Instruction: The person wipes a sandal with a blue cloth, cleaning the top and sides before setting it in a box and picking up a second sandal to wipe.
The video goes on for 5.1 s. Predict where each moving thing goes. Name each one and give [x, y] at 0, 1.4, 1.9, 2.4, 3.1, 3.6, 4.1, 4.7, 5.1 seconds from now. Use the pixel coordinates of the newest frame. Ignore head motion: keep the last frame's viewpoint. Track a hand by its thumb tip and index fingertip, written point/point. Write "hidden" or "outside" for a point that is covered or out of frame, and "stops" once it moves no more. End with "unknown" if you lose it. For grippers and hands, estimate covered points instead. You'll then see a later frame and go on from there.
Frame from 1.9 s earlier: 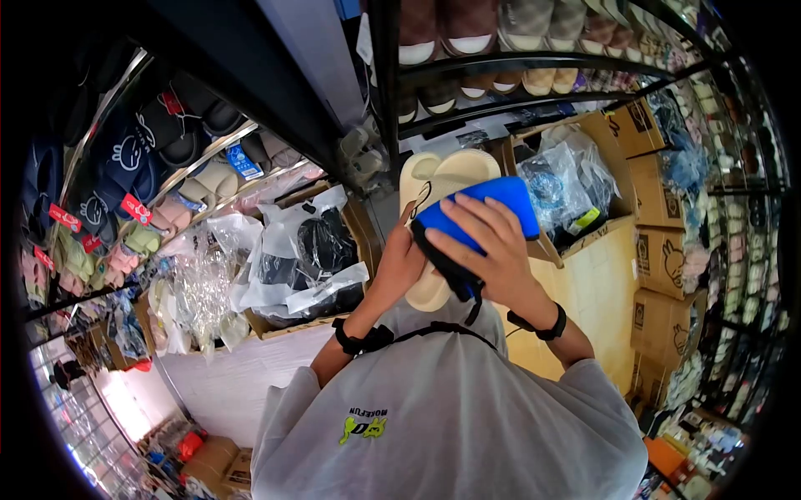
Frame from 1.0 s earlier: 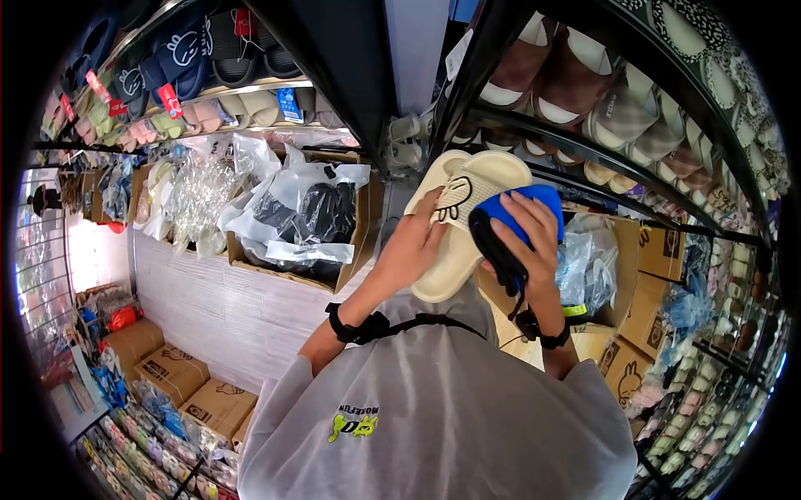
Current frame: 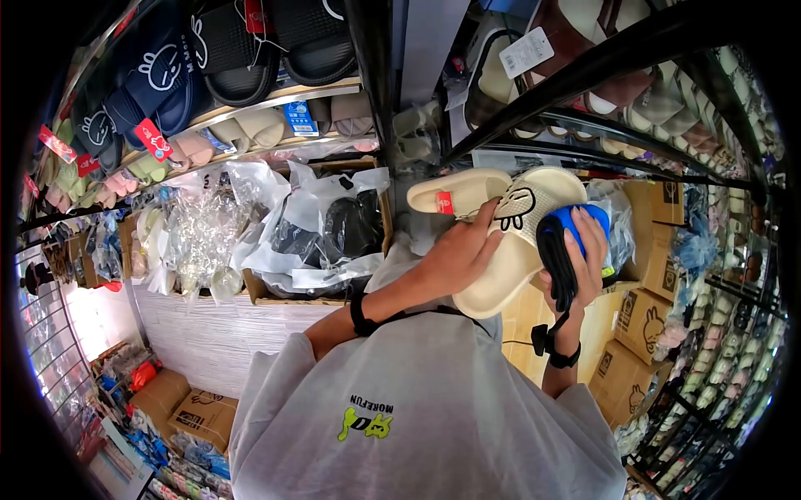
pair of cream bunny-print sandals: [507, 231] [482, 193] [431, 176] [414, 169] [400, 176] [403, 184] [416, 195] [446, 214] [470, 230]
blue cloth with black trim: [573, 240] [557, 206] [499, 190] [466, 187] [454, 165] [458, 166] [493, 174] [500, 193] [521, 210]
left hand: [497, 235]/[492, 197] [461, 209]/[462, 162] [409, 196]/[416, 145] [393, 187]/[406, 140] [384, 179]/[395, 148] [385, 186]/[395, 152] [409, 194]/[411, 162] [447, 211]/[442, 185] [469, 225]/[457, 204]
right hand: [536, 263]/[561, 226] [512, 249]/[523, 211] [450, 238]/[452, 194] [423, 228]/[406, 188] [410, 194]/[404, 146] [413, 200]/[411, 151] [446, 204]/[454, 154] [473, 224]/[473, 181] [501, 234]/[495, 199]

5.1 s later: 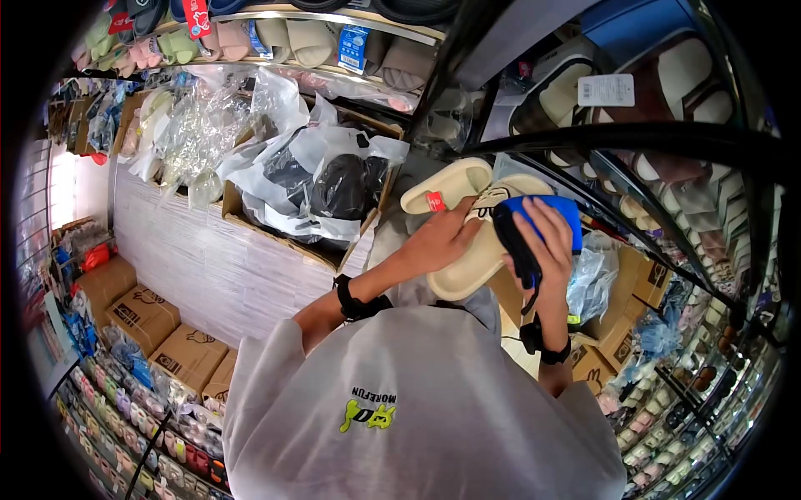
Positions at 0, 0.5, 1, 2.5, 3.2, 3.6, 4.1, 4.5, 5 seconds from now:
pair of cream bunny-print sandals: [478, 227] [489, 254] [514, 266] [546, 283] [547, 280] [546, 279] [550, 277] [569, 259] [581, 242]
blue cloth with black trim: [538, 230] [552, 272] [557, 292] [574, 320] [575, 318] [574, 317] [574, 314] [581, 302] [580, 297]
cardboard box of bagged black sandals: [318, 180] [318, 180] [318, 180] [350, 195] [379, 211] [405, 228] [431, 247] [500, 219] [500, 219]
left hand: [477, 223]/[472, 198] [489, 247]/[480, 227] [498, 264]/[502, 235] [379, 201]/[371, 197] [380, 207]/[373, 203] [381, 205]/[374, 201] [370, 197]/[368, 196] [378, 198]/[368, 201] [386, 182]/[376, 178]
right hand: [508, 245]/[519, 208] [547, 270]/[560, 243] [589, 266]/[568, 256] [594, 294]/[582, 277] [594, 293]/[581, 279] [593, 293]/[581, 278] [593, 290]/[583, 273] [604, 281]/[596, 263] [607, 282]/[602, 264]

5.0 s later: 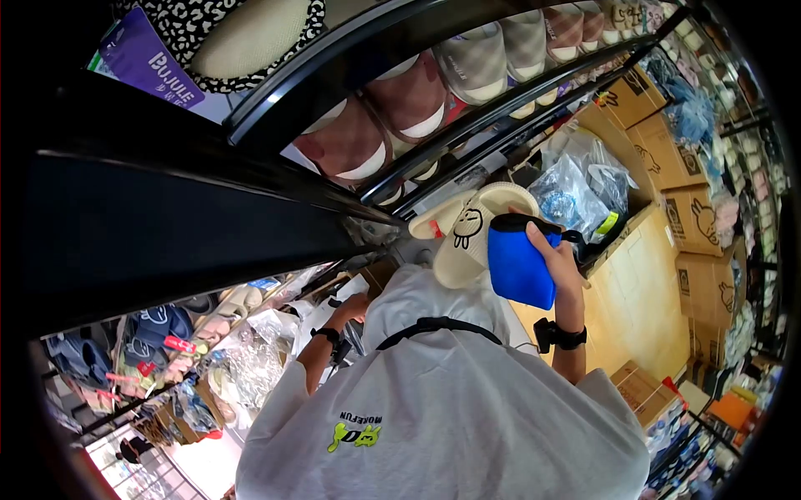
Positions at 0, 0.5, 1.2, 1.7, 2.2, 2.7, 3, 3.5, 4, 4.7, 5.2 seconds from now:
pair of cream bunny-print sandals: [468, 229] [447, 242] [422, 257] [424, 260] [422, 250] [410, 250] [401, 256] [389, 250] [397, 256] [375, 238] [371, 236]
blue cloth with black trim: [522, 260] [493, 282] [462, 306] [469, 308] [474, 292] [449, 279] [452, 271] [428, 269] [439, 268] [381, 280] [393, 264]
left hand: [373, 307]/[367, 310] [367, 267]/[370, 267] [406, 276]/[418, 257] [406, 267]/[427, 248] [390, 264]/[416, 237] [388, 267]/[410, 233] [388, 270]/[409, 239] [378, 267]/[394, 242] [380, 270]/[398, 244] [362, 266]/[372, 238] [364, 259]/[375, 231]
right hand: [526, 222]/[513, 210] [504, 245]/[498, 229] [478, 268]/[469, 248] [489, 272]/[473, 252] [456, 294]/[488, 257] [396, 293]/[412, 256] [406, 290]/[412, 253] [387, 292]/[384, 255] [400, 280]/[401, 241] [357, 306]/[332, 283] [363, 293]/[345, 262]

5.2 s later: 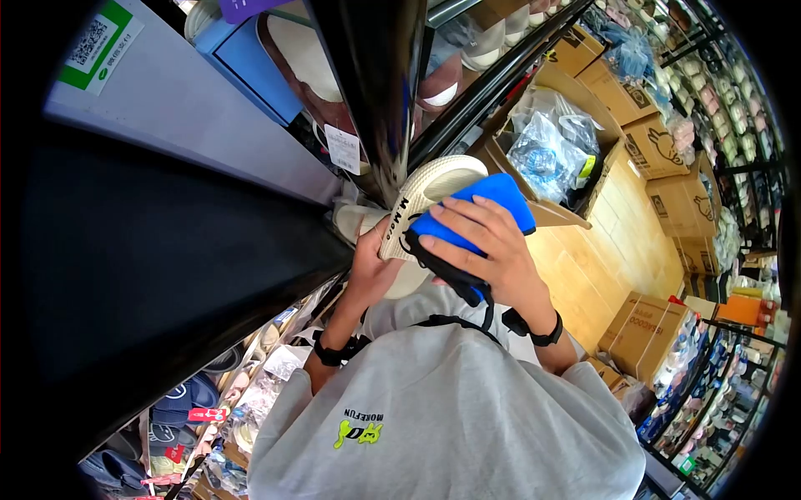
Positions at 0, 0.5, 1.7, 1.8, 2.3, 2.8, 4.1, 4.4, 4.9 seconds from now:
pair of cream bunny-print sandals: [411, 217] [415, 216] [403, 232] [398, 233] [403, 233] [411, 223] [387, 243] [382, 241] [377, 254]
blue cloth with black trim: [471, 227] [474, 232] [470, 229] [464, 240] [469, 251] [464, 254] [454, 236] [448, 239] [439, 236]
left hand: [409, 244]/[414, 211] [412, 240]/[416, 212] [405, 257]/[408, 221] [405, 258]/[404, 221] [400, 261]/[408, 214] [388, 267]/[405, 223] [377, 268]/[384, 230] [373, 269]/[380, 228] [361, 271]/[367, 232]
right hand: [439, 272]/[421, 240] [437, 277]/[421, 244] [428, 265]/[423, 221] [417, 280]/[410, 239] [428, 279]/[419, 249] [428, 282]/[408, 262] [422, 269]/[401, 243] [421, 269]/[394, 247] [416, 266]/[390, 239]

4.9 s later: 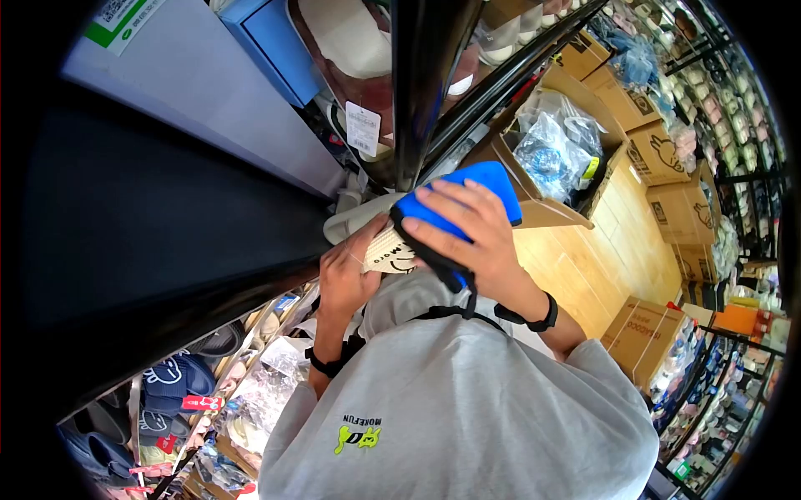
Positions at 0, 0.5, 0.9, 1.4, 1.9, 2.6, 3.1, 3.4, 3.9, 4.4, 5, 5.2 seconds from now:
pair of cream bunny-print sandals: [388, 237] [395, 236] [397, 233] [387, 224] [411, 216] [413, 220] [422, 219] [420, 222] [415, 211] stops
blue cloth with black trim: [457, 215] [459, 208] [464, 205] [460, 215] [467, 231] [478, 231] [475, 241] [482, 224] [478, 223] [466, 234] [471, 220] [470, 228]
left hand: [371, 255]/[380, 214] [370, 254]/[379, 210] [371, 251]/[377, 207] [377, 247]/[383, 203] [394, 250]/[404, 200] [405, 249]/[409, 201] [407, 248]/[410, 204] [403, 248]/[402, 208] [406, 238]/[401, 200] [403, 242]/[402, 204] [405, 243]/[402, 202] [410, 241]/[405, 200]
right hand: [432, 245]/[409, 215] [433, 242]/[413, 211] [433, 242]/[422, 205] [436, 252]/[408, 236] [441, 259]/[417, 247] [439, 259]/[424, 236] [444, 270]/[422, 263] [445, 265]/[442, 241] [442, 268]/[437, 241] [434, 279]/[421, 256] [442, 257]/[432, 227] [439, 263]/[424, 243]

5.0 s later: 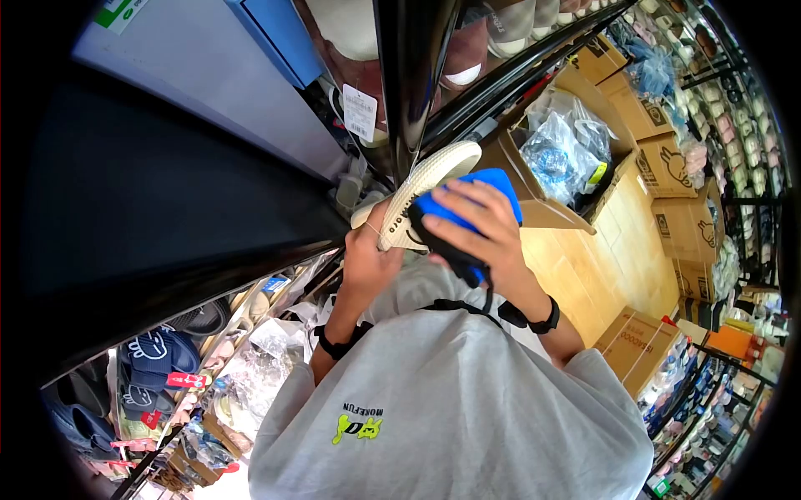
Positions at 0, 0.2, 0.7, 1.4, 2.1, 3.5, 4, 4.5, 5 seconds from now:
pair of cream bunny-print sandals: [405, 205] [406, 202] [416, 194] [416, 209] [425, 217] [415, 216] [406, 215] [402, 226] [407, 231]
blue cloth with black trim: [466, 215] [464, 223] [461, 227] [478, 224] [493, 222] [479, 227] [464, 232] [466, 221] [473, 229]
left hand: [398, 233]/[397, 190] [403, 231]/[401, 189] [398, 221]/[398, 179] [405, 231]/[408, 193] [415, 232]/[425, 191] [414, 235]/[418, 190] [400, 241]/[409, 195] [401, 247]/[403, 200] [403, 248]/[411, 205]
right hand: [433, 251]/[423, 220] [430, 257]/[415, 235] [434, 254]/[411, 233] [451, 251]/[432, 230] [469, 243]/[447, 219] [446, 247]/[428, 226] [436, 252]/[412, 235] [436, 247]/[418, 224] [443, 250]/[423, 227]

